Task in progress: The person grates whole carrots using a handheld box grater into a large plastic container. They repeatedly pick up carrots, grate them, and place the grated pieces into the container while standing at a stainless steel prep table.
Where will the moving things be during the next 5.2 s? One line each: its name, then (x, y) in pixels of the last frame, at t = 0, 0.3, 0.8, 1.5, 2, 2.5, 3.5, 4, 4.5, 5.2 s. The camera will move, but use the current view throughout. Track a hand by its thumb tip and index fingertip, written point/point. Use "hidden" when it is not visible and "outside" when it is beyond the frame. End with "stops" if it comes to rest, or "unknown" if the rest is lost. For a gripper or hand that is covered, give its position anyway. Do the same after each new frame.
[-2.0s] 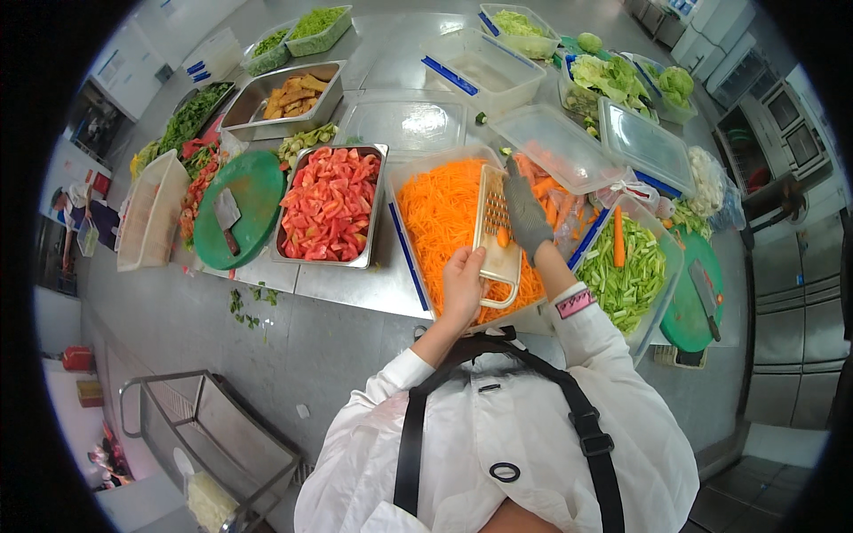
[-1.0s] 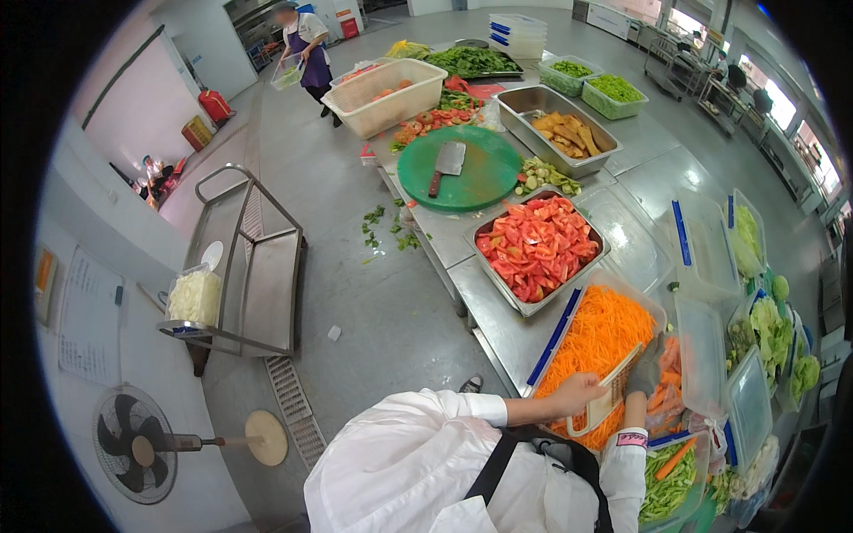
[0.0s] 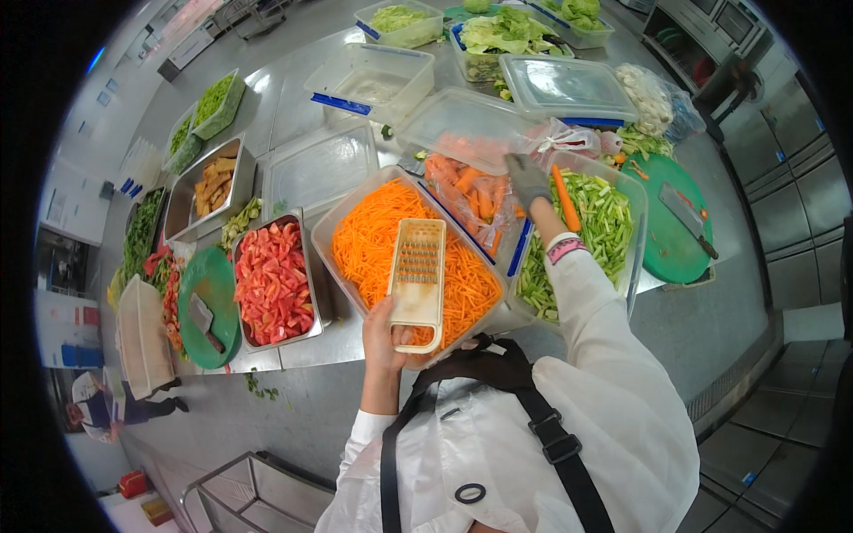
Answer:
cream plastic handheld grater: (417, 281) (412, 281) (418, 278) (401, 268) (400, 258) (391, 251) (405, 249) (399, 253) (415, 262) (416, 252)
long slender carrot: (565, 199) (559, 179) (544, 183) (400, 274) (367, 258) (387, 290) (381, 259) (399, 260) (392, 252) (405, 245)
left hand: (387, 299)/(400, 301) (382, 301)/(393, 301) (394, 296)/(399, 297) (408, 283)/(410, 279) (410, 267)/(411, 270) (408, 262)/(408, 264) (424, 261)/(421, 262) (413, 264)/(413, 266) (421, 269)/(427, 276) (420, 264)/(430, 271)
right hand: (510, 157)/(512, 155) (555, 189)/(565, 179) (567, 174)/(560, 168) (441, 275)/(432, 246) (415, 257)/(410, 231) (434, 268)/(423, 244) (425, 240)/(419, 220) (438, 250)/(440, 233) (433, 231)/(436, 221) (437, 252)/(439, 238)

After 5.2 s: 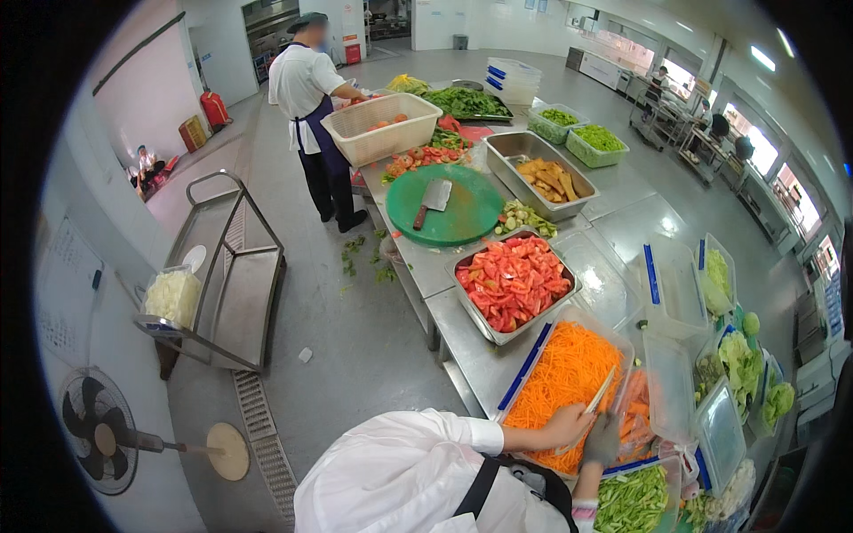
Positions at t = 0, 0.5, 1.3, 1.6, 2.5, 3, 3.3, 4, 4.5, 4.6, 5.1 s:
cream plastic handheld grater: (596, 401) (599, 401) (605, 411) (592, 389) (602, 392) (596, 392) (600, 391) (599, 387) (598, 399) (599, 403) (591, 383)
long slender carrot: (617, 397) (617, 398) (639, 383) (605, 400) hidden hidden hidden (605, 386) stops
left hand: (589, 408)/(582, 416) (592, 408)/(585, 415) (601, 421)/(592, 425) (593, 398)/(585, 405) (593, 402)/(585, 410) (592, 401)/(584, 409) (592, 406)/(583, 413) (582, 391)/(580, 400) (589, 408)/(583, 417) (589, 409)/(584, 419) (581, 384)/(580, 393)
right hand: (600, 416)/(605, 412) (605, 415)/(608, 412) (629, 397)/(629, 399) (597, 412)/(604, 407) (613, 397)/(614, 396) (608, 397)/(606, 401) (608, 394)/(607, 398) (614, 384)/(618, 384) (623, 375)/(625, 380) (631, 368)/(632, 373) (602, 387)/(607, 385)

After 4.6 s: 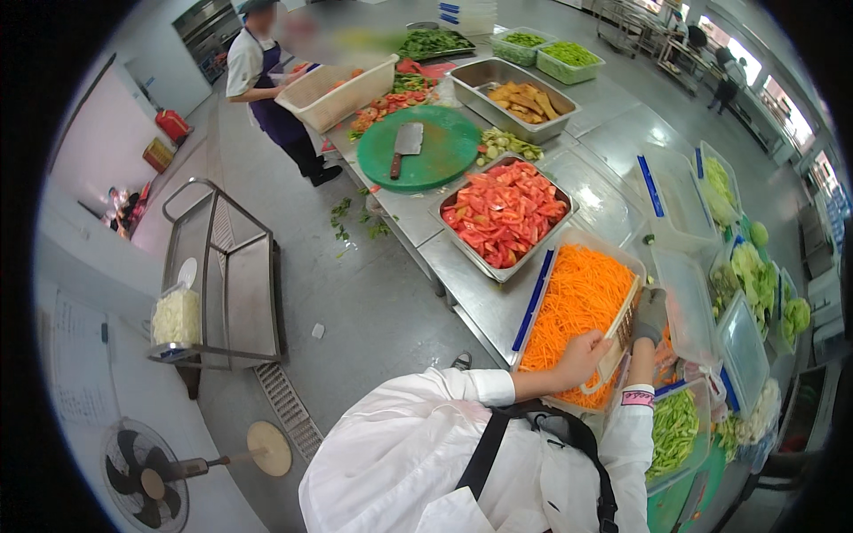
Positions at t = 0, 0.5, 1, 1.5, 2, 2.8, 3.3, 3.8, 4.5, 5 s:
cream plastic handheld grater: (617, 332) (606, 311) (606, 314) (603, 343) (606, 330) (599, 324) (599, 329) (602, 337) (593, 334) (577, 323)
long slender carrot: (617, 312) (614, 312) (606, 329) hidden hidden (607, 332) hidden hidden hidden hidden
left hand: (608, 340)/(604, 351) (595, 314)/(596, 323) (589, 313)/(589, 323) (585, 339)/(583, 348) (581, 329)/(581, 338) (582, 322)/(582, 331) (582, 328)/(581, 337) (584, 331)/(580, 342) (572, 324)/(571, 335) (554, 313)/(556, 323)
right hand: (645, 290)/(647, 294) (618, 314)/(623, 311) (623, 298)/(640, 283) (631, 283)/(640, 271) (642, 299)/(642, 299) (610, 334)/(615, 330) (616, 321)/(617, 322) (620, 317)/(624, 317) (635, 329)/(637, 327) (658, 350)/(659, 346)

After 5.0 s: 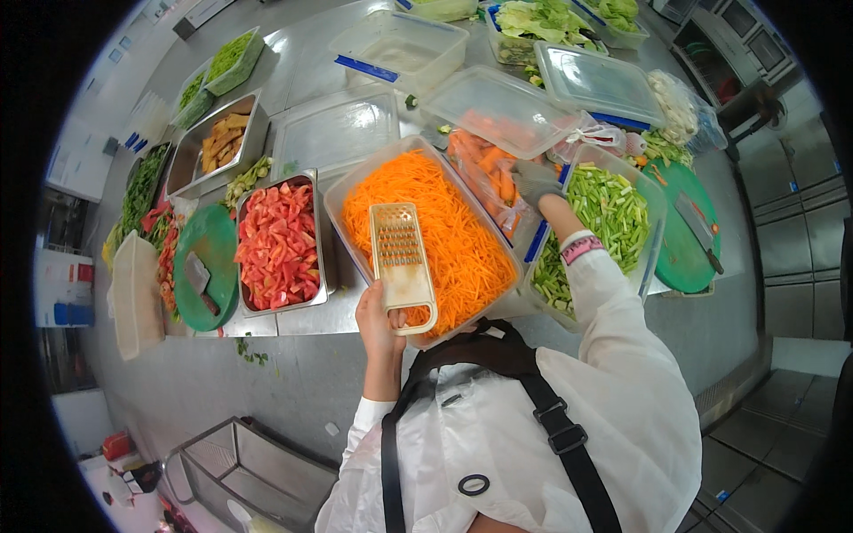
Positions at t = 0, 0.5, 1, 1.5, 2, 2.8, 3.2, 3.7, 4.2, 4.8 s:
cream plastic handheld grater: (401, 264) (363, 269) (387, 253) (396, 254) (395, 251) (434, 249) (424, 239) (416, 221) (425, 214) (410, 212)
thick carrot with stem end: hidden hidden (533, 159) (537, 194) (457, 231) (435, 195) (424, 203) (434, 207) stops
left hand: (374, 284)/(386, 286) (337, 296)/(351, 290) (359, 275)/(371, 269) (368, 274)/(380, 268) (374, 269)/(382, 270) (424, 261)/(432, 265) (418, 250)/(427, 257) (424, 234)/(429, 244) (435, 227)/(440, 236) (423, 226)/(429, 239)
right hand: (513, 174)/(513, 169) (493, 170)/(486, 156) (536, 165)/(545, 150) (552, 171)/(531, 169) (473, 234)/(462, 219) (431, 217)/(443, 198) (437, 224)/(451, 207) (437, 207)/(448, 198) (438, 176)/(452, 168) (451, 197)/(448, 181)

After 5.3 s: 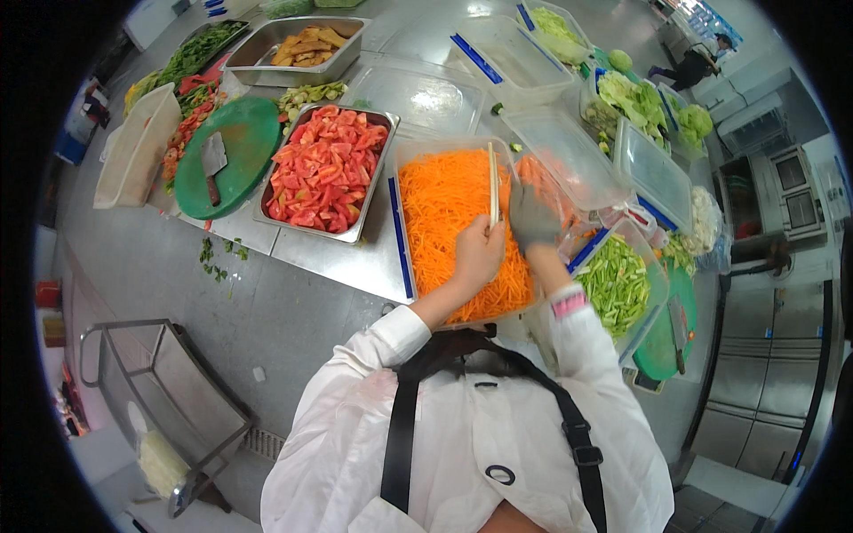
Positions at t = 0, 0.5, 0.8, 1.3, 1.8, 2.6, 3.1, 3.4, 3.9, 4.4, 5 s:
cream plastic handheld grater: (494, 207) (502, 213) (501, 216) (504, 218) (485, 202) (493, 218) (512, 235) (471, 214) (455, 206) (458, 210) (476, 213)
thick carrot with stem end: (505, 197) hidden hidden hidden (491, 224) hidden hidden (572, 216) hidden hidden hidden
left hand: (503, 224)/(498, 237) (505, 226)/(504, 235) (501, 227)/(501, 235) (504, 232)/(502, 240) (493, 224)/(493, 230) (494, 232)/(495, 239) (496, 240)/(496, 249) (452, 218)/(455, 228) (426, 212)/(431, 219) (429, 214)/(436, 219) (449, 214)/(454, 223)
right hand: (515, 192)/(523, 188) (516, 179)/(522, 170) (514, 171)/(522, 172) (517, 169)/(522, 174) (504, 192)/(512, 189) (504, 184)/(508, 184) (532, 172)/(531, 178) (577, 200)/(568, 206) (592, 199)/(591, 201) (544, 227)/(550, 225) (612, 244)/(600, 249)

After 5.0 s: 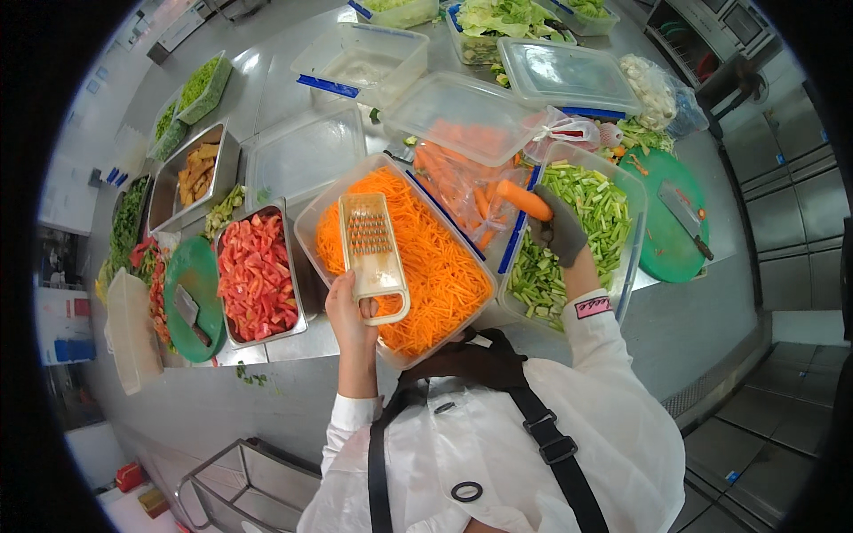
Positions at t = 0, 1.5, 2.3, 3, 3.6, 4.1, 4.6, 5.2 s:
cream plastic handheld grater: (372, 255) (391, 244) (378, 244) (395, 241) (392, 248) (395, 246) (378, 246) (407, 254)
thick blunt carrot: (524, 200) (383, 191) (379, 201) hidden hidden (393, 191) (397, 242) hidden
left hand: (348, 273)/(357, 278) (394, 254)/(403, 259) (380, 256)/(390, 261) (397, 256)/(406, 260) (393, 262)/(398, 263) (399, 262)/(404, 264) (391, 264)/(395, 262) (406, 272)/(412, 270)
right hand: (537, 189)/(527, 202) (385, 184)/(401, 179) (376, 198)/(391, 188) (391, 173)/(400, 167) (380, 178)/(390, 170) (387, 182)/(395, 175) (385, 206)/(393, 196) (390, 182)/(401, 176)

